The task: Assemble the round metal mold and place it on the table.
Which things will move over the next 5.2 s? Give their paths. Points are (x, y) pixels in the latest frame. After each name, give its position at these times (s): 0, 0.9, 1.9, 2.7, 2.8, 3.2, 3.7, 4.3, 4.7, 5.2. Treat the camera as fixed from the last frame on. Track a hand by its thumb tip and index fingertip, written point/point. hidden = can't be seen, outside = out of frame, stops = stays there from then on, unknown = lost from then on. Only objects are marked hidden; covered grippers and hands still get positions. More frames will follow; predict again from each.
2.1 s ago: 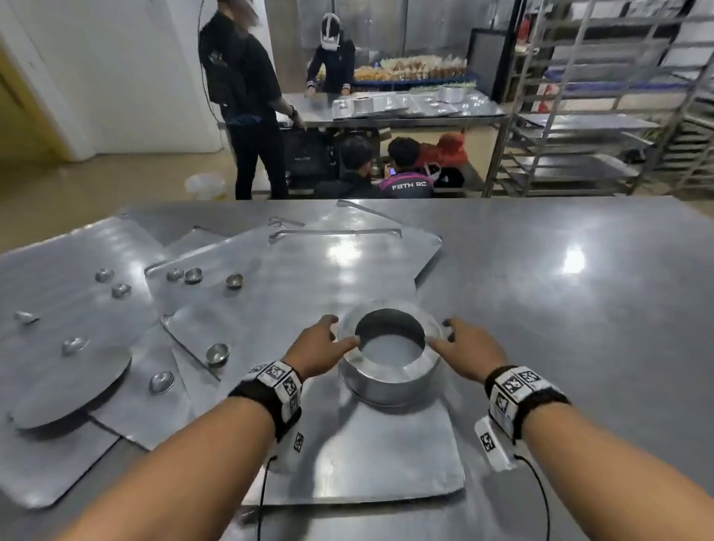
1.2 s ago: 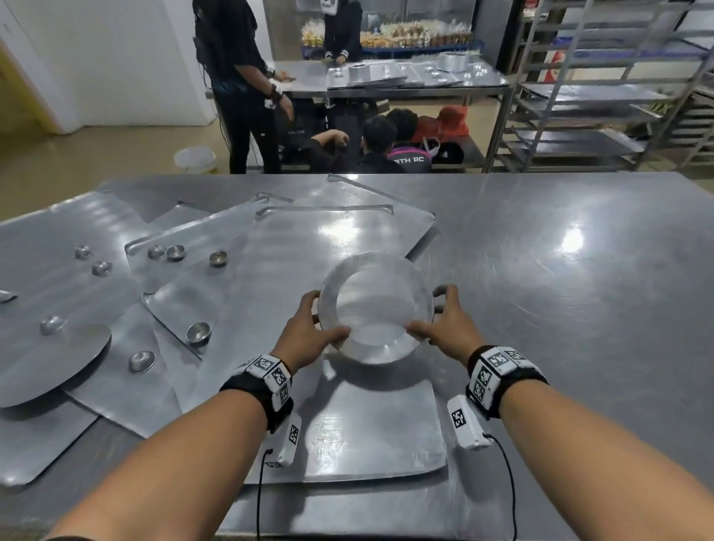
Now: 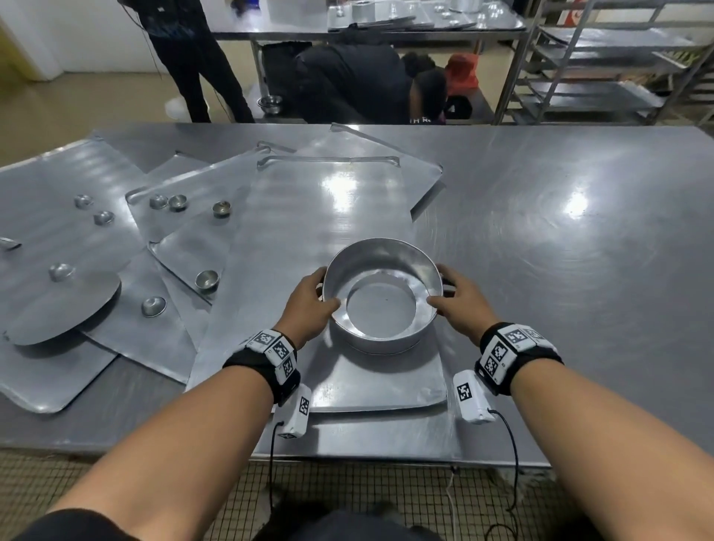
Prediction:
round metal mold ring: (383, 294) (373, 309) stops
flat round metal disc: (64, 308) (64, 308) (66, 307) (17, 268) (15, 276) (27, 294) (62, 290) (206, 258) (337, 257) (385, 281)
left hand: (337, 305)/(344, 280) (37, 341)/(37, 344) (10, 312)/(10, 323) outside outside outside (7, 311)/outside (158, 269)/(152, 250) (293, 253)/(284, 231) (344, 267)/(340, 248)
right hand: (431, 304)/(420, 271) (112, 286)/(127, 287) (97, 290)/(124, 282) (61, 258)/(75, 255) (73, 263)/(75, 259) (77, 280)/(83, 265) (110, 279)/(111, 255) (252, 261)/(254, 234) (377, 265)/(389, 244) (427, 282)/(439, 273)

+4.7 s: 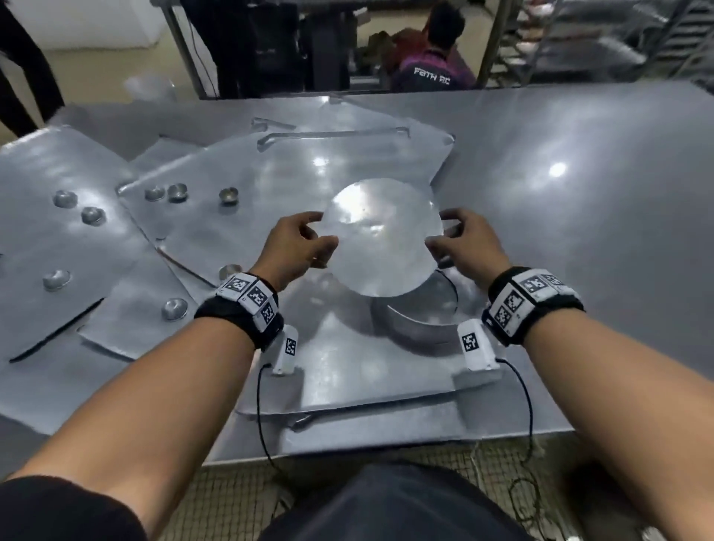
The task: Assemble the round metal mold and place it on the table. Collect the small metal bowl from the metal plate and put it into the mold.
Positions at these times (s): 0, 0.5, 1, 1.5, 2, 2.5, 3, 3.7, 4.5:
round metal mold ring: (422, 310) (422, 310) (422, 310) (432, 285) (464, 278) (548, 296) (547, 313) (527, 291) (552, 280)
flat round metal disc: (382, 238) (436, 259) (436, 278) (436, 288) (478, 286) (589, 300) (603, 315) (591, 278) hidden
left hand: (336, 238)/(319, 214) (390, 248)/(381, 228) (388, 260)/(382, 263) (388, 273)/(378, 253) (425, 281)/(434, 243) (532, 291)/(540, 250) (548, 290)/(546, 265) (545, 255)/(540, 240) (413, 233)/(406, 244)
right hand: (428, 242)/(436, 219) (479, 256)/(489, 246) (476, 273)/(491, 270) (476, 269)/(479, 260) (528, 281)/(524, 253) (645, 307)/(647, 279) (659, 314)/(659, 298) (642, 275)/(645, 265) (493, 198)/(496, 201)

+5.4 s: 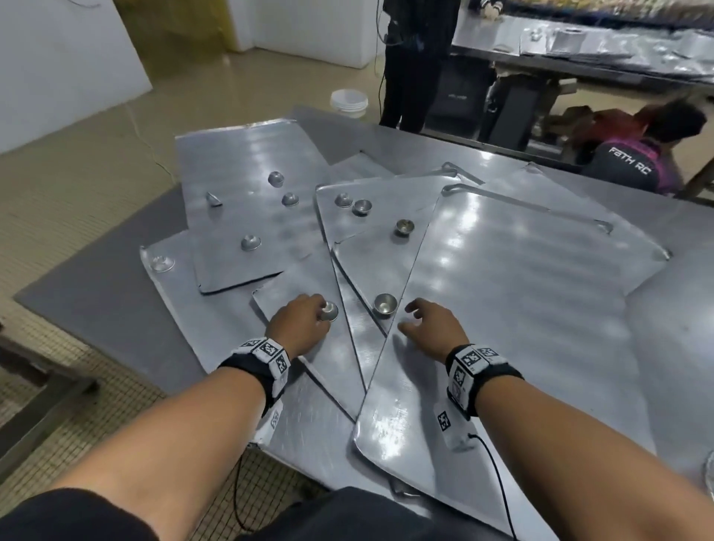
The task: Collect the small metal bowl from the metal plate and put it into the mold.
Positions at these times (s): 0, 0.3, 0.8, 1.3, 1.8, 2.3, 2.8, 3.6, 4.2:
small metal bowl: (328, 310) (331, 310) (329, 306) (326, 300) (309, 301) (305, 306) (308, 305) (325, 309) (325, 309)
left hand: (326, 321)/(323, 312) (333, 312)/(333, 298) (332, 313)/(326, 304) (328, 306)/(334, 287) (313, 311)/(310, 294) (309, 318)/(308, 290) (317, 320)/(310, 297) (335, 276)/(330, 267) (353, 216)/(355, 204)
right hand: (401, 323)/(406, 310) (382, 312)/(396, 288) (375, 309)/(391, 294) (373, 309)/(389, 296) (374, 309)/(389, 296) (372, 309)/(388, 297) (374, 310)/(388, 296) (385, 284)/(395, 276) (391, 228)/(405, 223)

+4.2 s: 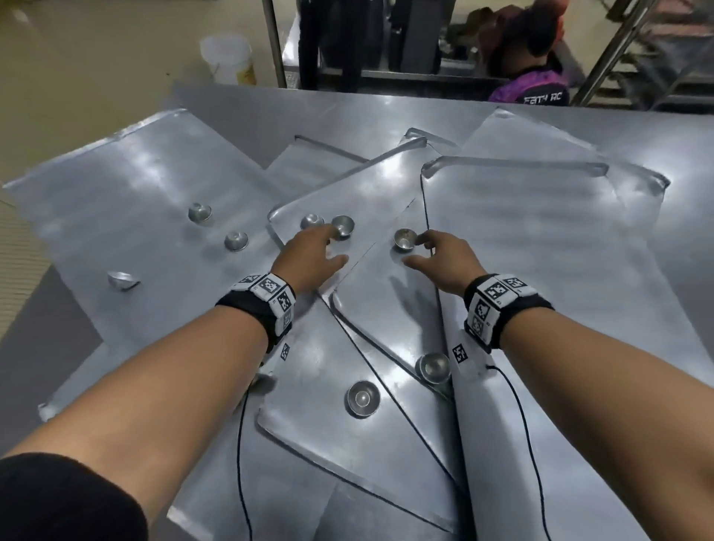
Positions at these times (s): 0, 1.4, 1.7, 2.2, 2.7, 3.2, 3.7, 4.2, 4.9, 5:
small metal bowl: (343, 226) (352, 329) (359, 376) (360, 391) (362, 387) (358, 301) stops
small tarnished metal bowl: (406, 239) (432, 318) (437, 351) (436, 368) (429, 367) (415, 310) (405, 299) stops
small metal bowl: (311, 222) (311, 222) (311, 222) (311, 222) (311, 222) (311, 222) (311, 222) (317, 220) (330, 237) (332, 240)
left hand: (346, 255)/(339, 234) (372, 346)/(354, 325) (380, 397)/(363, 365) (379, 418)/(364, 371) (380, 413)/(365, 384) (374, 319)/(359, 294) (370, 294)/(356, 263) (326, 228)/(318, 206) (340, 242)/(329, 228) (343, 246)/(333, 223)
right hand: (404, 259)/(414, 243) (415, 329)/(424, 310) (426, 362)/(431, 342) (427, 387)/(428, 352) (420, 381)/(422, 362) (407, 318)/(410, 297) (392, 310)/(399, 284) stops

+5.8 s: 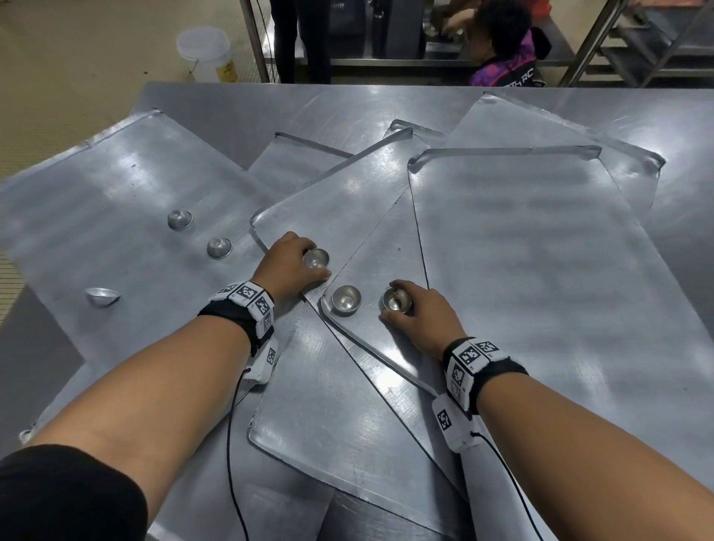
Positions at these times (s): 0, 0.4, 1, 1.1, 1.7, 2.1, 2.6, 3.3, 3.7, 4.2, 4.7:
small tarnished metal bowl: (397, 300) (397, 301) (400, 307) (398, 309) (308, 392) (213, 428) (180, 414) stops
small metal bowl: (316, 259) (340, 284) (343, 297) (336, 304) (227, 431) (141, 472) (122, 453) (123, 460) stops
small metal bowl: (76, 442) (76, 442) (76, 442) (76, 442) (76, 442) (76, 442) (77, 437) (78, 430) (87, 414) (83, 388) (82, 402)
small metal bowl: (198, 343) (198, 343) (198, 343) (198, 343) (198, 343) (198, 343) (198, 343) (196, 345) (201, 341) (171, 342) (165, 343)
left hand: (330, 272)/(316, 250) (356, 303)/(346, 274) (357, 314)/(345, 288) (352, 322)/(338, 295) (256, 448)/(232, 426) (163, 496)/(140, 468) (127, 484)/(118, 432) (81, 443)/(79, 417) (90, 428)/(85, 407) (89, 399)/(84, 376) (86, 418)/(77, 378)
right hand: (381, 313)/(390, 285) (381, 313)/(390, 284) (391, 319)/(396, 289) (388, 320)/(396, 289) (296, 416)/(300, 382) (206, 458)/(206, 409) (168, 444)/(179, 413) (193, 358)/(193, 323) (198, 356)/(197, 333) (172, 354)/(176, 332) (182, 365)/(184, 332)

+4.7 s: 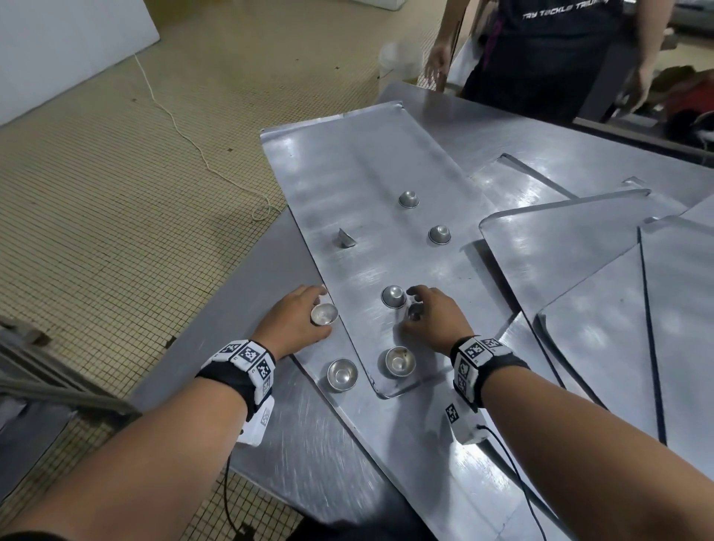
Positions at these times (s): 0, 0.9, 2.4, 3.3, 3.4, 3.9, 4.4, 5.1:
small tarnished metal bowl: (399, 361) (399, 361) (393, 332) (393, 332) (393, 332) (393, 332) (393, 332) hidden
small metal bowl: (324, 315) (341, 356) (334, 322) stops
small metal bowl: (393, 296) (393, 296) (393, 295) (409, 291) (410, 291) (411, 294) (422, 306) (394, 323)
left hand: (329, 329)/(326, 294) (349, 379)/(342, 352) (339, 339)/(336, 315) (343, 340)/(336, 318) (342, 341)/(335, 318) (342, 341)/(335, 318) (342, 341)/(334, 318) (339, 345)/(331, 323)
right hand: (405, 320)/(407, 294) (389, 360)/(397, 347) (394, 297)/(383, 279) (407, 293)/(404, 278) (407, 294)/(403, 285) (407, 300)/(408, 281) (413, 311)/(418, 291) (375, 338)/(391, 313)

